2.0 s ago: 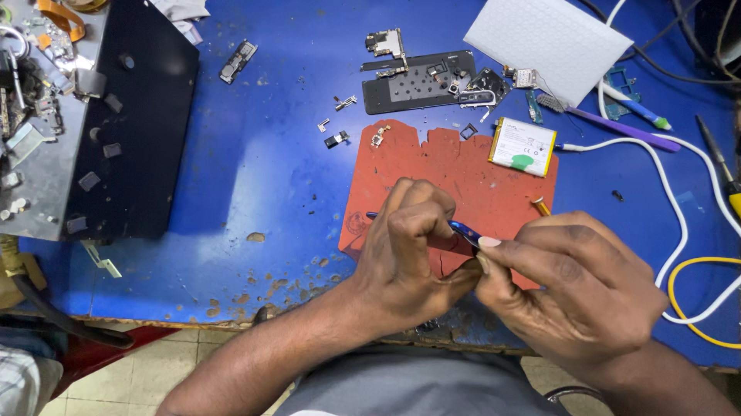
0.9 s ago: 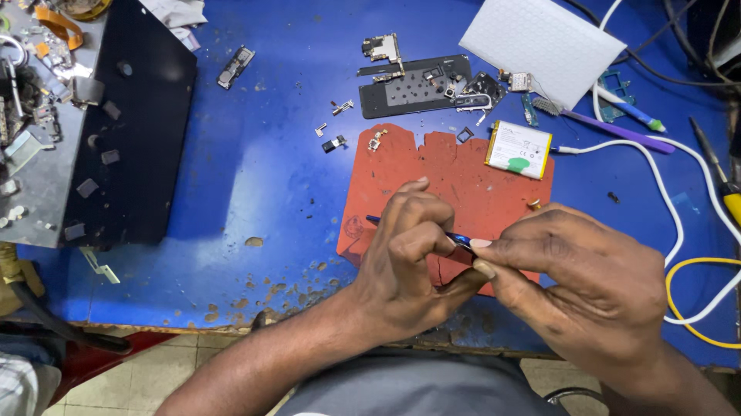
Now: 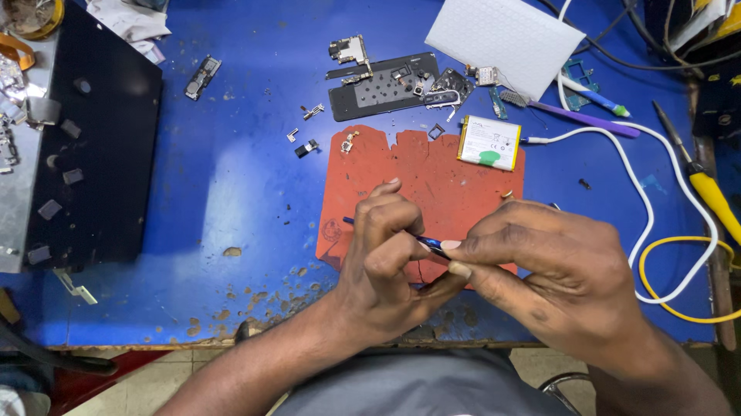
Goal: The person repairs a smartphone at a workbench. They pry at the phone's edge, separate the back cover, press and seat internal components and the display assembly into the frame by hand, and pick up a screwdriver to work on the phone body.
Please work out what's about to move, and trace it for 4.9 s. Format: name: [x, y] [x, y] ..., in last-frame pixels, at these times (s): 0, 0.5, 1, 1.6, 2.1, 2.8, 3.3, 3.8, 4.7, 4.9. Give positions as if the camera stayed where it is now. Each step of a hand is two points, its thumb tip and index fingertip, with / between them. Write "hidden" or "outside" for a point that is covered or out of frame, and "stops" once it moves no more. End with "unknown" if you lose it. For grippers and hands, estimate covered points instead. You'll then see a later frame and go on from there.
blue phone frame: [424, 242] [423, 245] [422, 246] [419, 245] [409, 240] [404, 244] [394, 246] [398, 245] [420, 266] [430, 268]
left hand: [474, 270]/[419, 247] [474, 271]/[422, 248] [472, 273]/[418, 251] [468, 270]/[417, 240] [460, 265]/[399, 223] [457, 274]/[388, 233] [450, 278]/[382, 233] [460, 279]/[385, 231] [477, 289]/[453, 271] [493, 284]/[473, 273]
right hand: [463, 273]/[455, 245] [466, 272]/[458, 249] [464, 275]/[456, 251] [457, 272]/[445, 245] [568, 193]/[583, 188] outside outside outside [510, 316]/[528, 302] [521, 314]/[526, 296]

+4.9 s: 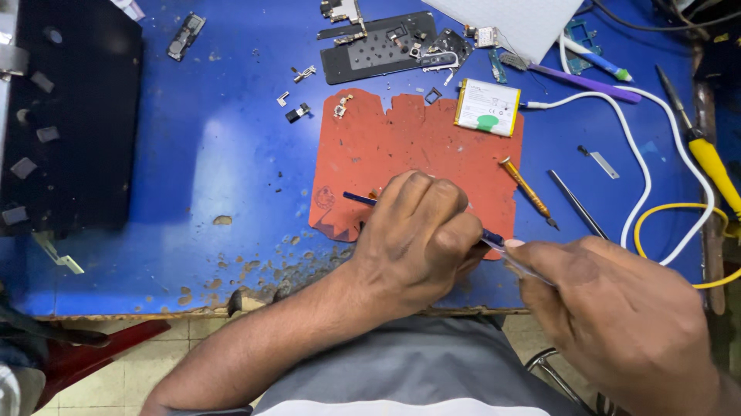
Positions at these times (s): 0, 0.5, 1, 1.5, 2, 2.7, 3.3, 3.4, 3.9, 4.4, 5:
blue phone frame: [426, 220] [435, 218] [436, 214] [388, 220] [367, 192] [423, 196] [443, 198] [441, 197] [430, 189] [419, 182] [426, 177]
black display panel: hidden hidden hidden hidden [375, 196] [423, 199] hidden hidden hidden hidden hidden
clear plastic card with blue print: [521, 263] [502, 240] [487, 221] [462, 209] [431, 194] [477, 201] [508, 195] [510, 199] hidden hidden hidden
left hand: [490, 238]/[471, 219] [503, 256]/[508, 227] [425, 222]/[427, 206] [406, 229]/[408, 161] [367, 195]/[372, 172] [410, 226]/[427, 176] [413, 172]/[467, 145] [419, 181]/[473, 175] [387, 180]/[446, 168] [377, 183]/[452, 175] [391, 187]/[465, 149]
right hand: [519, 267]/[524, 245] [543, 255]/[529, 227] [501, 233]/[492, 216] [404, 234]/[398, 212] [405, 197]/[415, 181] [471, 200]/[487, 180] [485, 156]/[490, 150] [476, 158]/[482, 150] [457, 182]/[459, 170] [409, 185]/[407, 175] [431, 172]/[426, 169]

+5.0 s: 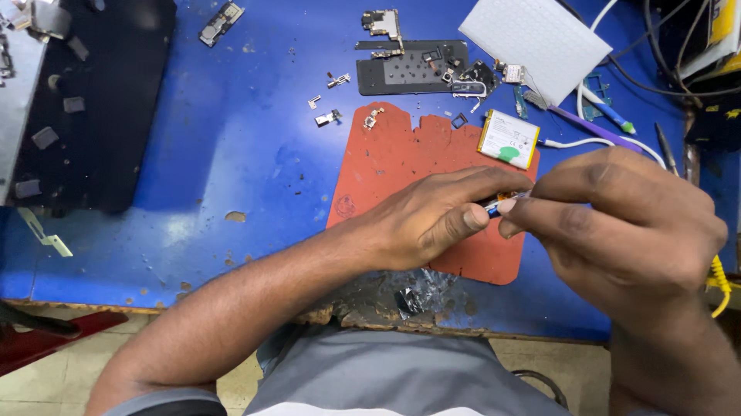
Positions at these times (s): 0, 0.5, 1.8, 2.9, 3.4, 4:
blue phone frame: [496, 206] [512, 213] [454, 183] [475, 197] [449, 181] [455, 220]
black display panel: hidden hidden [455, 187] [477, 204] [449, 181] [471, 264]
clear plastic card with blue print: hidden [685, 190] [505, 226] hidden [497, 206] [513, 208]
left hand: [477, 214]/[525, 183] [499, 230]/[538, 189] [450, 171]/[455, 147] [455, 204]/[496, 167] [412, 118]/[478, 130] [465, 157]/[500, 174]
right hand: [511, 203]/[516, 202] [519, 242]/[515, 221] [491, 189]/[508, 177] [493, 182]/[514, 167] [515, 119]/[519, 116] [513, 148]/[521, 143]

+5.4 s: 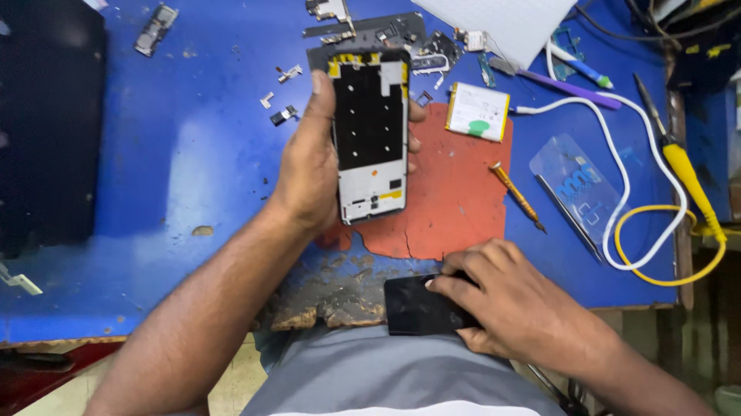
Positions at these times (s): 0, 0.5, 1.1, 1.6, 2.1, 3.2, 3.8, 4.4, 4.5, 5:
blue phone frame: [370, 136] [375, 135] [411, 151] [432, 242] [394, 217] [374, 208] [378, 200] stops
black display panel: [446, 305] [620, 137] [598, 137] stops
small razor blade piece: hidden hidden hidden hidden hidden hidden [180, 331] [368, 213] [370, 208] [381, 201]
pale yellow slotted strip: [19, 280] [19, 280] [19, 280] [19, 280] [19, 280] [80, 289] [119, 313] stops
left hand: [311, 75]/[403, 90] [334, 89]/[386, 47] [420, 146]/[402, 56] [437, 313]/[403, 209] [184, 287]/[146, 269] [139, 342]/[114, 312] [168, 335]/[153, 350] [362, 242]/[366, 228] [369, 241]/[373, 221] [255, 202]/[269, 187]
right hand: [470, 337]/[438, 284] [596, 180]/[653, 145] [578, 223]/[595, 209] [473, 283]/[489, 236] [403, 261]/[393, 207] [405, 229]/[395, 193] [400, 210]/[401, 195] [399, 205]/[385, 200] [400, 207]/[388, 198] [394, 207]/[386, 186]

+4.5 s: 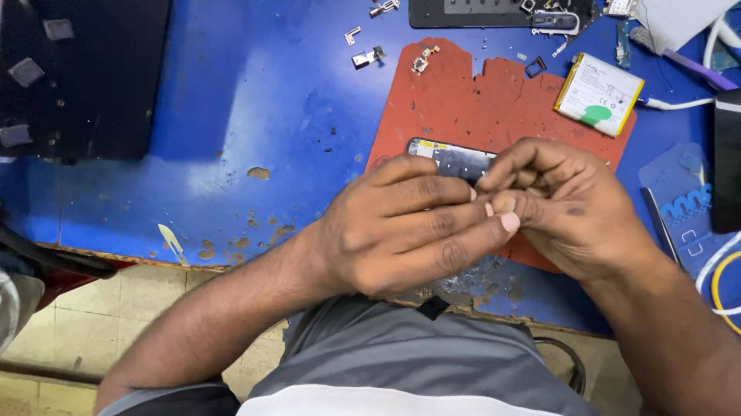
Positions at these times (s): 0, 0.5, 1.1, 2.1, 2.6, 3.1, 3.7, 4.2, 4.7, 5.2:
blue phone frame: [465, 169] [465, 169] [465, 169] [465, 169] [480, 186] [507, 152] [534, 180] [509, 177] [505, 192] [495, 165]
small razor blade piece: [478, 194] [477, 184] [492, 161] [643, 194] [620, 176] [661, 175] [625, 183] [594, 190] [588, 187] [472, 166]
left hand: [480, 238]/[503, 219] [347, 161]/[374, 148] [190, 254]/[192, 245] [421, 326]/[424, 317] [415, 229]/[432, 131] [439, 160]/[446, 147] [449, 168]/[430, 211] [455, 215]/[483, 157] [440, 221]/[489, 141] [429, 209]/[441, 128]
right hand: [504, 198]/[489, 183] [492, 195]/[488, 167] [500, 172]/[497, 150] [641, 209]/[665, 208] [622, 188]/[622, 185] [654, 193]/[661, 184] [591, 192]/[633, 165] [579, 219]/[593, 203] [588, 199]/[591, 188] [493, 178]/[480, 162]

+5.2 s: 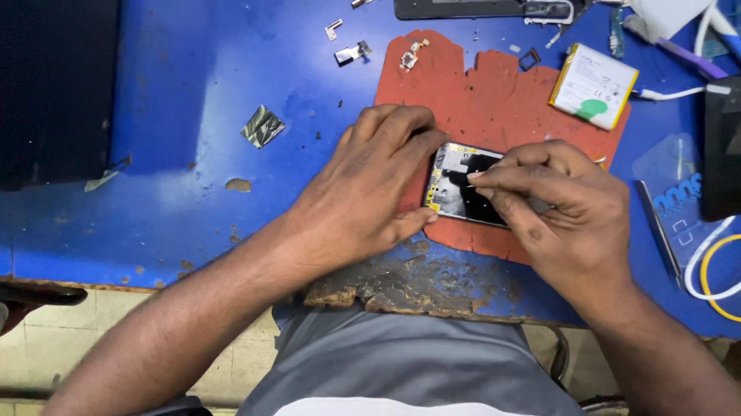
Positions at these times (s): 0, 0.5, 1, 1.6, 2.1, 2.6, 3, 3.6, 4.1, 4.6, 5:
small razor blade piece: [475, 176] [442, 184] [439, 185] [439, 187] [439, 189] [442, 187] [441, 186] [441, 185] [440, 197] [442, 193] [442, 192]
left hand: [429, 222]/[439, 136] [420, 212]/[432, 124] [424, 213]/[436, 125] [424, 211]/[436, 124] [427, 219]/[436, 127] [428, 217]/[435, 126] [427, 219]/[438, 126] [427, 219]/[438, 128] [409, 198]/[439, 126] [401, 179]/[440, 128] [399, 179]/[439, 127]
right hand: [497, 188]/[484, 172] [455, 189]/[454, 172] [451, 188]/[453, 172] [452, 190]/[453, 174] [450, 193]/[453, 178] [452, 194]/[454, 180] [450, 192]/[454, 178] [452, 193]/[454, 178] [450, 201]/[453, 185] stops

